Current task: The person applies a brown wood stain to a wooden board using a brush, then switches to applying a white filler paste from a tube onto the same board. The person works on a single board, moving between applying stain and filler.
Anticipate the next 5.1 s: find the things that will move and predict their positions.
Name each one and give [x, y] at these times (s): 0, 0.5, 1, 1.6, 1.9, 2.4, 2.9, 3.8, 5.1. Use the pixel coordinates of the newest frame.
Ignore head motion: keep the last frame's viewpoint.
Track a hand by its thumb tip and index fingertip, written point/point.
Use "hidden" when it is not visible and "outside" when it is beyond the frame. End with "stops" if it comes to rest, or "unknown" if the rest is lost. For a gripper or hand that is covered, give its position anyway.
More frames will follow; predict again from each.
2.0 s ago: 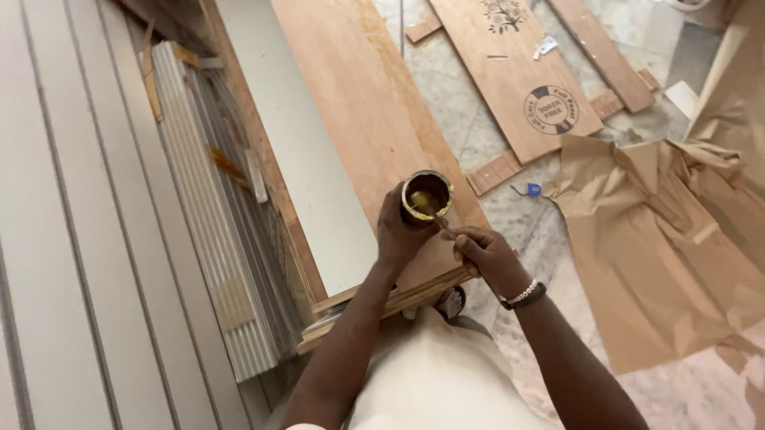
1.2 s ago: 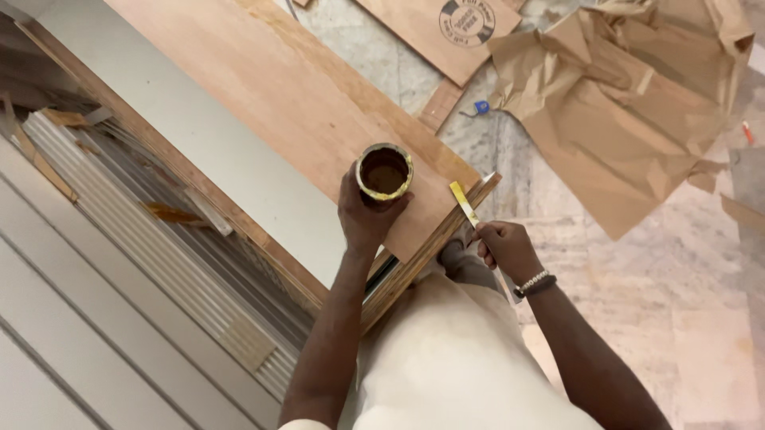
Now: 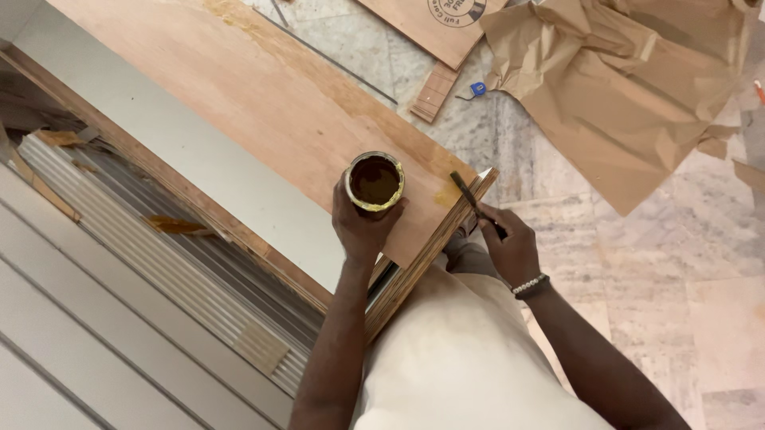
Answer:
small open tin can: [374, 184] [358, 173] [346, 161] stops
flat metal spreader blade: [480, 208] [475, 208] [460, 239] [446, 199] [439, 220] [413, 199] [417, 203] [445, 215] [485, 173]
left hand: [406, 199]/[356, 168] [390, 187]/[338, 160] [382, 182]/[318, 152] [440, 256]/[437, 247] [428, 258]/[426, 252] [404, 253]/[403, 246] [410, 255]/[409, 246] [445, 266]/[444, 258] [380, 217]/[372, 216]
right hand: [482, 223]/[480, 205] [475, 225]/[476, 202] [472, 261]/[466, 237] [466, 235]/[455, 193] [539, 210]/[502, 205] [427, 280]/[435, 218] [439, 290]/[443, 228] [466, 245]/[449, 234] [501, 185]/[513, 194]

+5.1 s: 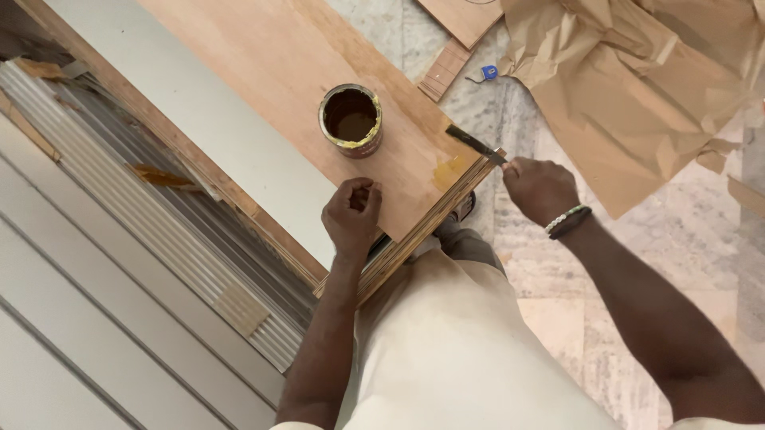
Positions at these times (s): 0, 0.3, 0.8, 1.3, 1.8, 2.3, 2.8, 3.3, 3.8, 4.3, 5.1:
flat metal spreader blade: [490, 153] [481, 169] [458, 192] [448, 207] [433, 232] [457, 202] [431, 226] [436, 225] [410, 251] [433, 223] [423, 234]
left hand: [378, 185]/[369, 183] [385, 188]/[376, 184] [384, 188]/[374, 184] [347, 181]/[360, 192] [348, 182]/[350, 199] stops
right hand: [505, 167]/[516, 178] [495, 185]/[504, 203] [473, 209]/[482, 227] [459, 226]/[457, 222] [444, 251]/[451, 247] [466, 217]/[474, 239] [444, 240]/[452, 251] [453, 243]/[461, 265] [429, 263]/[440, 273] [445, 240]/[452, 249] [436, 247]/[450, 256]

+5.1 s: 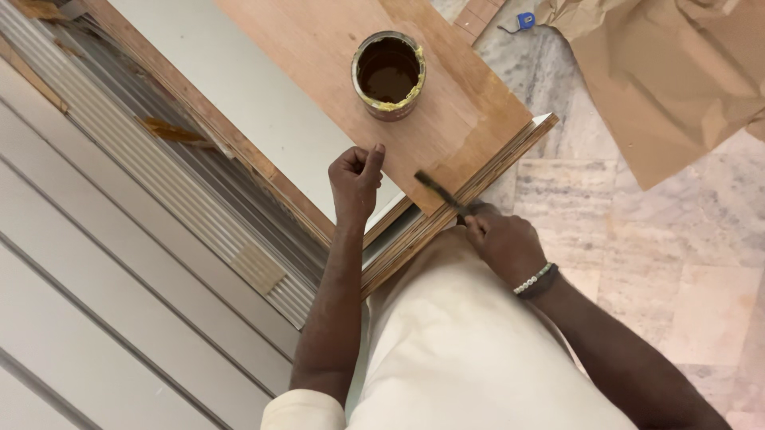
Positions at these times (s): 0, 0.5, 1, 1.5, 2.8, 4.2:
small open tin can: [388, 75] [388, 75] [388, 75] [390, 83] [373, 16] outside
flat metal spreader blade: [453, 204] [489, 179] [511, 171] [574, 84] outside outside
left hand: [379, 145]/[375, 170] [380, 145]/[375, 171] [378, 147]/[375, 172] [440, 114]/[354, 77] outside/[356, 7] outside
right hand: [468, 220]/[480, 229] [501, 197]/[508, 220] [528, 192]/[513, 216] [583, 85]/[556, 101] outside outside

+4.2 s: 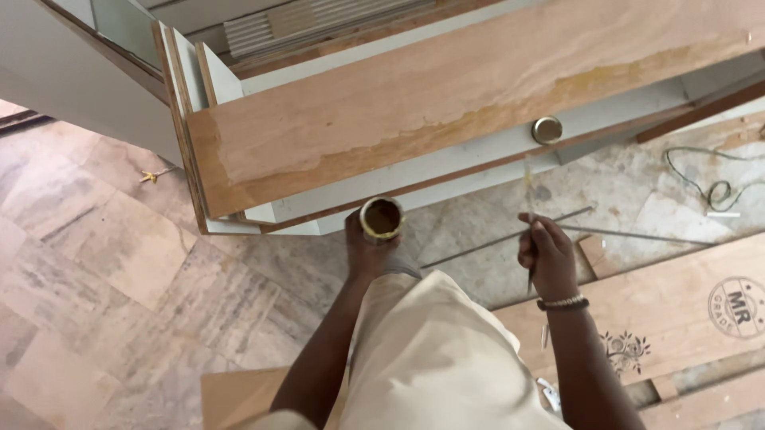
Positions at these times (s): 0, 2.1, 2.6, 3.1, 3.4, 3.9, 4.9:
small open tin can: [381, 220] [432, 147] [432, 147] [432, 147] [432, 147] hidden hidden
flat metal spreader blade: [531, 225] outside outside outside outside [382, 31] [410, 44]
long plywood board: [490, 84] outside outside [413, 23] [432, 72] [425, 113] [467, 110]
right hand: [537, 224]/[522, 216] outside unknown

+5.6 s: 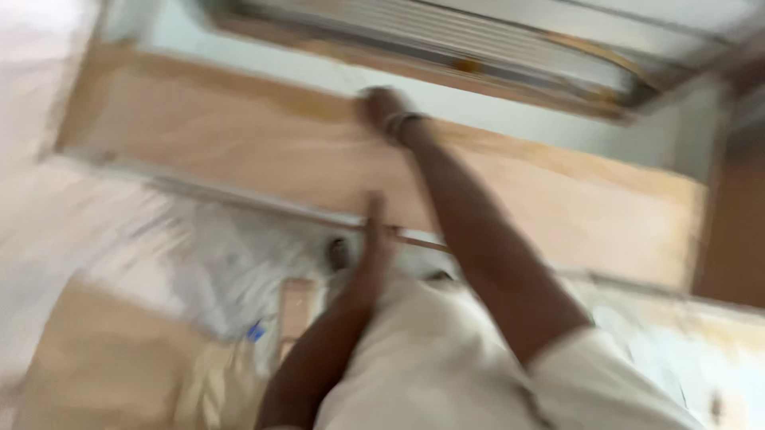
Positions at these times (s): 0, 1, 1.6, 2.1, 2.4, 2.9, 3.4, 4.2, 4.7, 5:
small open tin can: hidden hidden hidden hidden [305, 226] [372, 269] [528, 316] [615, 313] [667, 296] [665, 276]
flat metal spreader blade: hidden [532, 189] [448, 217] [401, 210] [358, 265] [433, 271] [552, 329] [595, 332] [650, 315] [653, 294]
long plywood board: [388, 165] [388, 180] [382, 162] stops
left hand: [382, 195]/[390, 197] [366, 217]/[371, 216] [346, 223]/[292, 202] [351, 206]/[325, 186] [325, 245]/[302, 207] [365, 303]/[381, 244] [517, 342]/[534, 282] [601, 336]/[611, 281] [645, 317]/[660, 263] [647, 299]/[655, 241]
right hand: [367, 108]/[377, 114] [535, 207]/[505, 204] [453, 227]/[440, 220] [412, 226]/[406, 219] [380, 270]/[378, 262] [426, 280]/[423, 277] [572, 344]/[562, 330] [603, 349]/[582, 339] [654, 324]/[633, 312] [643, 313]/[655, 295]

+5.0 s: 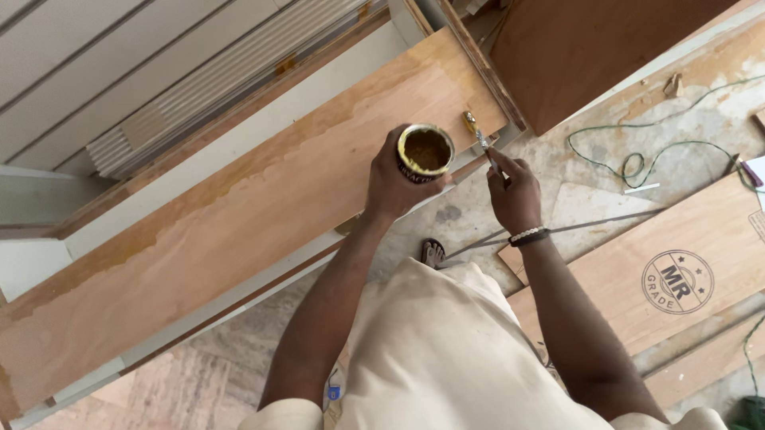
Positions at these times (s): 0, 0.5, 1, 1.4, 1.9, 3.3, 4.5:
small open tin can: [424, 154] [397, 184] [380, 193] [349, 178] stops
flat metal spreader blade: [488, 149] [479, 165] [495, 155] [473, 142] [461, 180] [449, 156] [415, 197]
left hand: [448, 175]/[414, 126] [422, 203]/[388, 156] [408, 205]/[366, 166] [381, 188]/[340, 153] [380, 194]/[345, 158] [366, 202]/[340, 157] [366, 203]/[339, 157]
right hand: [493, 171]/[490, 149] [491, 188]/[484, 171] [505, 169]/[500, 158] [485, 160]/[479, 149] [471, 196]/[471, 190] [460, 174]/[456, 163] [411, 215]/[415, 203]

